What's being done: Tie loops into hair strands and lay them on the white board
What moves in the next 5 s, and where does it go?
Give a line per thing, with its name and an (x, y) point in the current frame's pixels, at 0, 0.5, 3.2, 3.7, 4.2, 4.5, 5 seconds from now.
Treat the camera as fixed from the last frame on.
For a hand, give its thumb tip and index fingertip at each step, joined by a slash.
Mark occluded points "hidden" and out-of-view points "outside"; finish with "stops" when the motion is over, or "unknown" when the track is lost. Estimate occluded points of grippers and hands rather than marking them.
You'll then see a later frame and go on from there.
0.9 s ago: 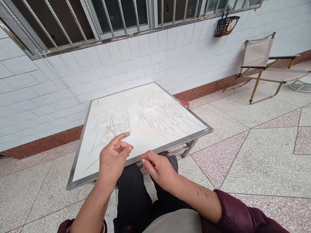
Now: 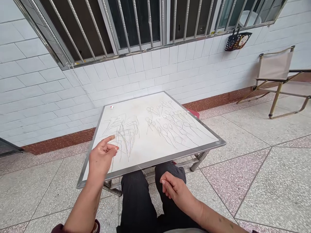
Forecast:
thin hair strand: (140, 167) (139, 161) hidden hidden hidden hidden hidden
thin hair strand with a loop: (149, 125) (149, 125) (149, 124) (155, 121) (158, 125) (151, 145) (155, 155)
left hand: (120, 146)/(116, 137) (129, 151)/(126, 141) (85, 163)/(83, 159) (84, 164)/(80, 161) (90, 151)/(84, 148) (139, 144)/(134, 138) (154, 159)/(149, 150)
right hand: (161, 179)/(162, 186) (147, 170)/(148, 172) (150, 125)/(150, 126) (155, 119)/(155, 122) (160, 124)/(160, 125) (156, 151)/(156, 154) (157, 160)/(157, 160)

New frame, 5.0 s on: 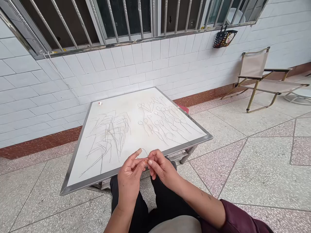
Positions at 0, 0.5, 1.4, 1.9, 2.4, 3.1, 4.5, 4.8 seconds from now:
thin hair strand with a loop: (146, 155) (142, 165) (134, 197) (142, 180) (147, 174) (147, 173) (142, 175) (142, 175)
left hand: (145, 160)/(140, 150) (145, 169)/(141, 154) (124, 202)/(131, 184) (135, 184)/(139, 166) (141, 179)/(142, 164) (143, 180)/(144, 166) (141, 172)/(139, 161) (141, 172)/(140, 161)
right hand: (148, 161)/(148, 160) (152, 162)/(146, 158) (153, 188)/(144, 190) (149, 182)/(143, 181) (153, 175)/(149, 177) (151, 174)/(148, 176) (148, 183)/(139, 182) (148, 183)/(141, 184)

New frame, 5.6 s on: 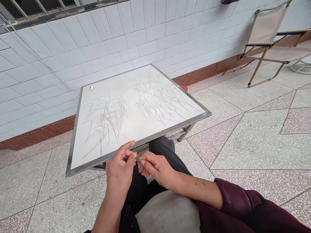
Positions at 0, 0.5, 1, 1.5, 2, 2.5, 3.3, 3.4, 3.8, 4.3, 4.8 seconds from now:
thin hair strand with a loop: (138, 159) (138, 161) (138, 158) (135, 159) (138, 158) (138, 159) (137, 158) (136, 158) (134, 159) (134, 162) (129, 164)
left hand: (136, 152)/(134, 143) (132, 150)/(130, 140) (126, 157)/(125, 149) (133, 156)/(130, 150) (136, 156)/(131, 145) (135, 156)/(131, 148) (134, 154)/(128, 145) (132, 154)/(126, 146) (129, 153)/(122, 146) (130, 155)/(125, 150) (122, 155)/(114, 145)
right hand: (141, 162)/(139, 166) (141, 161)/(135, 165) (140, 158)/(137, 165) (138, 163)/(137, 167) (139, 162)/(141, 167) (139, 161)/(141, 168) (139, 162)/(137, 169) (138, 163)/(136, 170) (137, 164)/(133, 170) (137, 168)/(132, 170) (136, 174)/(131, 177)

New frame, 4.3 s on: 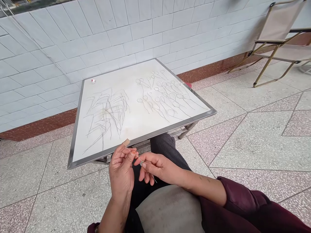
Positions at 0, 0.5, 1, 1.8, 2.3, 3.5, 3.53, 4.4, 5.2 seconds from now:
thin hair strand with a loop: (138, 158) (133, 159) (132, 161) (129, 157) (131, 158) (135, 160) (135, 160) (133, 148) (132, 158)
left hand: (134, 151)/(128, 145) (126, 150)/(118, 140) (123, 150)/(115, 142) (121, 151)/(113, 142) (122, 152)/(114, 143) (137, 158)/(125, 142) (138, 158)/(125, 142) (117, 154)/(114, 141) (125, 156)/(124, 142)
right hand: (141, 163)/(135, 166) (140, 170)/(134, 173) (143, 174)/(138, 173) (137, 163)/(131, 162) (139, 165)/(135, 166) (135, 156)/(132, 154) (134, 155)/(131, 155) (144, 144)/(138, 146) (139, 152)/(132, 157)

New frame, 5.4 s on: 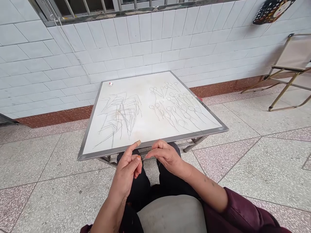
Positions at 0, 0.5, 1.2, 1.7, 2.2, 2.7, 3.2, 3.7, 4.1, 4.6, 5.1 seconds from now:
thin hair strand with a loop: (144, 159) (144, 153) (147, 160) (146, 161) (146, 160) (145, 160) (145, 160) (146, 163) (146, 168) stops
left hand: (142, 153)/(140, 142) (128, 151)/(127, 139) (145, 157)/(139, 144) (145, 157)/(139, 145) (145, 157)/(140, 144) (146, 158)/(142, 145) (144, 157)/(141, 143) (146, 162)/(145, 145) (146, 167)/(149, 149) (147, 164)/(143, 146) (145, 165)/(142, 148)
right hand: (152, 153)/(145, 159) (156, 148)/(150, 152) (151, 158)/(146, 159) (148, 160)/(146, 163) (150, 161)/(147, 163) (149, 160)/(147, 164) (148, 160)/(148, 165) (148, 163)/(148, 167) (147, 166)/(149, 172) (149, 167)/(150, 171) (154, 170)/(150, 171)

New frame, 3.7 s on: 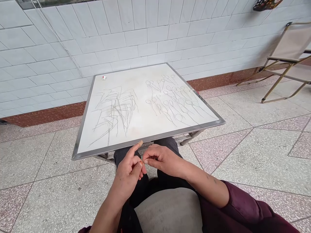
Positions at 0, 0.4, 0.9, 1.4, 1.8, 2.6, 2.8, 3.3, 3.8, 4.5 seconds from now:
thin hair strand with a loop: (143, 161) (143, 167) (146, 167) (145, 168) (140, 158) (146, 159) (147, 156) (151, 152) (154, 151) (152, 151)
left hand: (143, 161)/(141, 143) (144, 166)/(146, 147) (144, 164)/(140, 144) (142, 165)/(138, 147) (131, 163)/(128, 146) (142, 160)/(142, 147) (143, 159)/(143, 145) (148, 155)/(148, 142) (153, 154)/(151, 141) (152, 151)/(144, 138)
right hand: (146, 161)/(146, 166) (145, 165)/(147, 171) (147, 166)/(148, 170) (152, 169)/(148, 170) (153, 155)/(150, 157) (151, 160)/(150, 162) (153, 155)/(151, 158) (155, 151)/(151, 153) (159, 149)/(158, 155) (156, 153)/(151, 154)

